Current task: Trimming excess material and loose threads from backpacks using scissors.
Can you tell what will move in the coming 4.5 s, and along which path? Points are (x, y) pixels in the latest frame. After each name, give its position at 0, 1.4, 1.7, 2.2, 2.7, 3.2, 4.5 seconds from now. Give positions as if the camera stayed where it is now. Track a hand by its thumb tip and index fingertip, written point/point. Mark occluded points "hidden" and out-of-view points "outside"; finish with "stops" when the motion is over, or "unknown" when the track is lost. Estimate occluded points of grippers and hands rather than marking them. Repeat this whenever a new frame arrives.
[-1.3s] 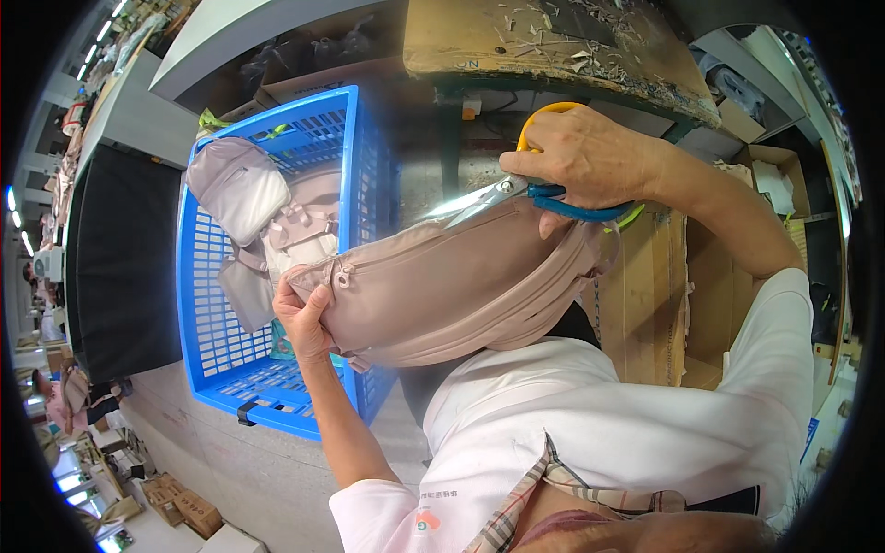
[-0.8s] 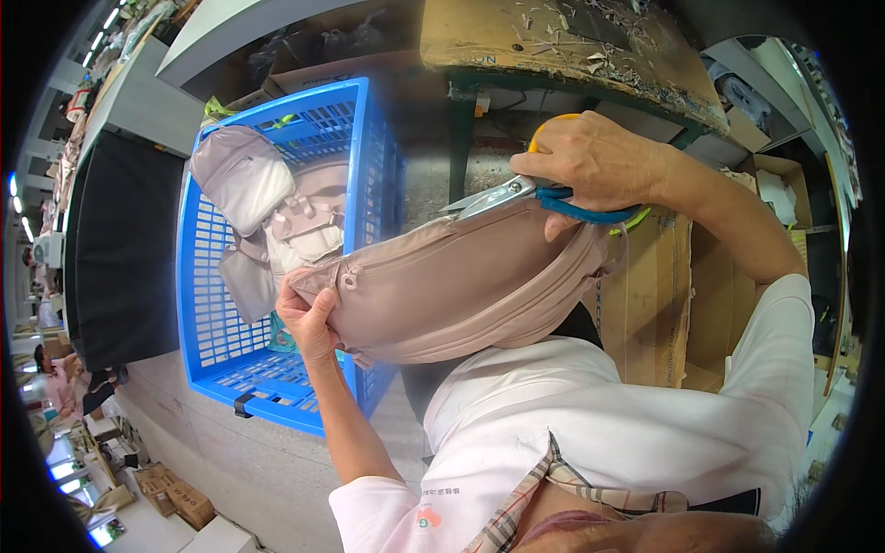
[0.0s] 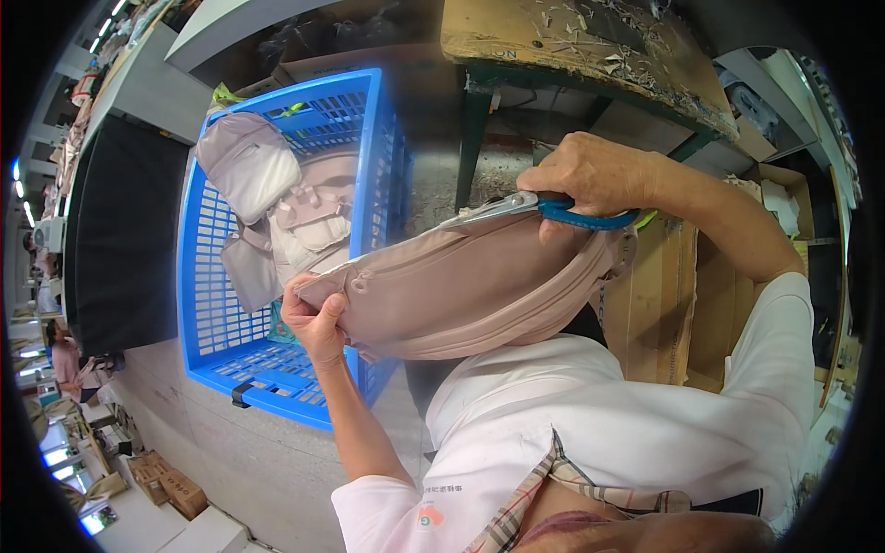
scissors with blue and yellow handles: (536, 203) (501, 188) (449, 233) (396, 273) (392, 237) (445, 218) (601, 124)
pink backpack panel with beige lining: (463, 288) (458, 300) (466, 306) (467, 318) (468, 302) (460, 295) (421, 185)
left hand: (340, 296)/(316, 278) (345, 307)/(322, 281) (354, 304)/(335, 284) (372, 306)/(352, 287) (354, 292)/(343, 275) (328, 280)/(335, 275) (249, 271)/(240, 251)
right hand: (552, 242)/(549, 193) (525, 259)/(489, 172) (481, 298)/(440, 216) (431, 336)/(402, 253) (418, 302)/(408, 239) (466, 276)/(444, 212) (567, 144)/(568, 109)

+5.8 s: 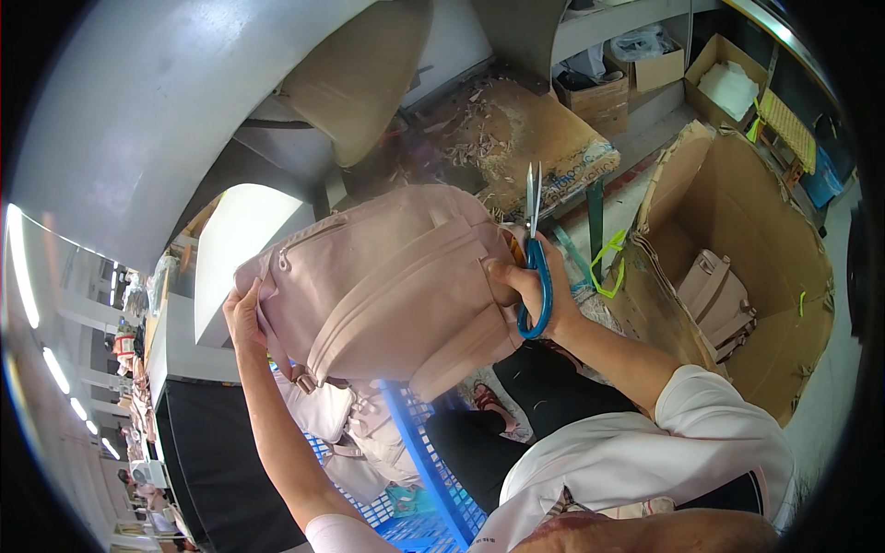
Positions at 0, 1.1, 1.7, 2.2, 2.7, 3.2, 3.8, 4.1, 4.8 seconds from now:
scissors with blue and yellow handles: (532, 241) (411, 463) (509, 387) (550, 293) (574, 232) (577, 223) (575, 220) (558, 209) (548, 197)
pink backpack panel with beige lining: (387, 290) (366, 448) (423, 436) (435, 389) (461, 333) (467, 318) (467, 314) (456, 314) (450, 306)
left hand: (256, 279)/(257, 274) (420, 504)/(397, 509) (340, 408)/(302, 395) (316, 357)/(307, 356) (337, 273)/(325, 276) (346, 250)/(335, 250) (347, 249)/(337, 250) (333, 252)/(325, 259) (325, 242)/(316, 241)
right hand: (493, 265)/(507, 254) (457, 526)/(390, 433) (530, 436)/(474, 402) (562, 344)/(520, 313) (579, 278)/(543, 250) (578, 260)/(547, 235) (577, 260)/(548, 236) (560, 248)/(527, 234) (547, 234)/(521, 222)

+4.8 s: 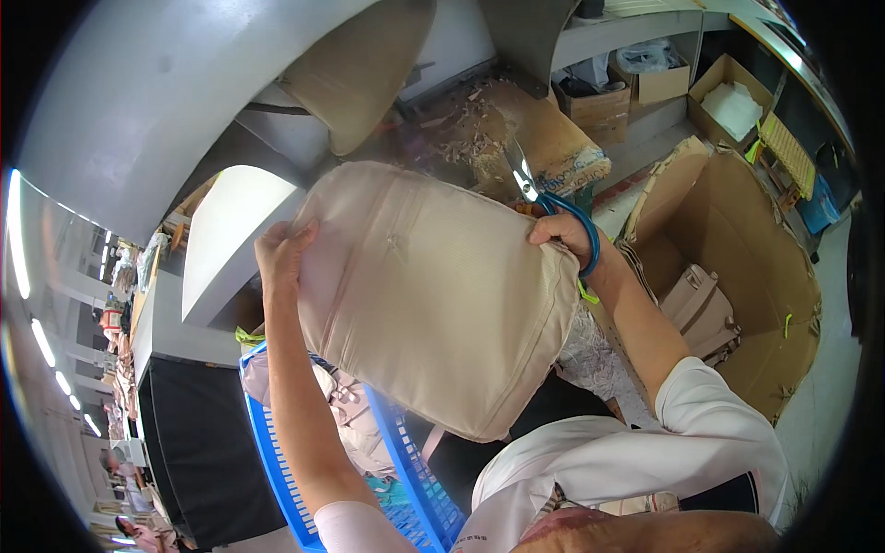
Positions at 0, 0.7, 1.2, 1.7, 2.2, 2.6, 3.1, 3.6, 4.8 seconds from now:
scissors with blue and yellow handles: (535, 198) (545, 243) (505, 205) (484, 176) (482, 169) (497, 176) (316, 344) (486, 352) (536, 220)
pink backpack panel with beige lining: (431, 297) (397, 328) (380, 335) (373, 317) (374, 311) (382, 316) (435, 399) (363, 396) (414, 324)
left hand: (316, 226)/(307, 226) (271, 289)/(271, 291) (249, 331)/(252, 331) (238, 325)/(243, 327) (236, 321)/(240, 324) (247, 330)/(251, 331) (375, 412)/(351, 369) (261, 453)/(263, 425) (287, 383)/(305, 353)
right hand: (531, 234)/(507, 220) (528, 292)/(516, 240) (474, 240)/(479, 211) (449, 206)/(457, 189) (446, 196)/(454, 183) (463, 199)/(466, 185) (367, 388)/(322, 365) (484, 379)/(463, 356) (517, 264)/(511, 223)

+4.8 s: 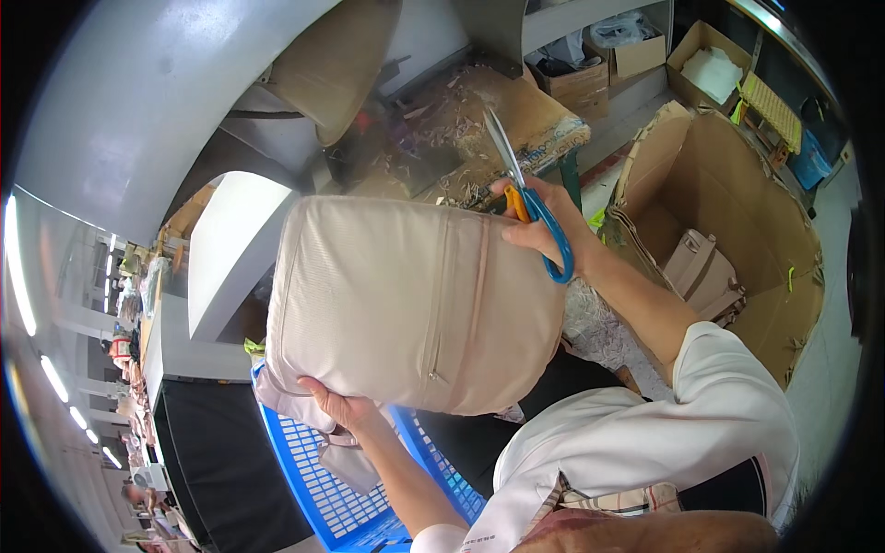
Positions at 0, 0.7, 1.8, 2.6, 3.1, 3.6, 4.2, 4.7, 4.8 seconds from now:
scissors with blue and yellow handles: (521, 188) (493, 139) (481, 116) (506, 139) (495, 170) (490, 154) (541, 253) (528, 208) (514, 190)
pink backpack panel with beige lining: (415, 304) (451, 267) (442, 255) (413, 278) (412, 284) (421, 281) (479, 346) (441, 341) (430, 327)
left hand: (297, 379)/(312, 349) (375, 346)/(383, 341) (365, 334)/(370, 329) (351, 353)/(350, 343) (353, 352)/(353, 341) (355, 364)/(356, 350) (369, 399)/(368, 381) (325, 392)/(311, 372) (319, 369)/(309, 353)
right hand: (508, 232)/(498, 195) (493, 174)/(462, 141) (485, 152)/(462, 125) (498, 177)/(496, 148) (499, 202)/(498, 147) (490, 193)/(493, 145) (550, 286)/(522, 219) (519, 256)/(522, 207) (506, 239)/(513, 193)

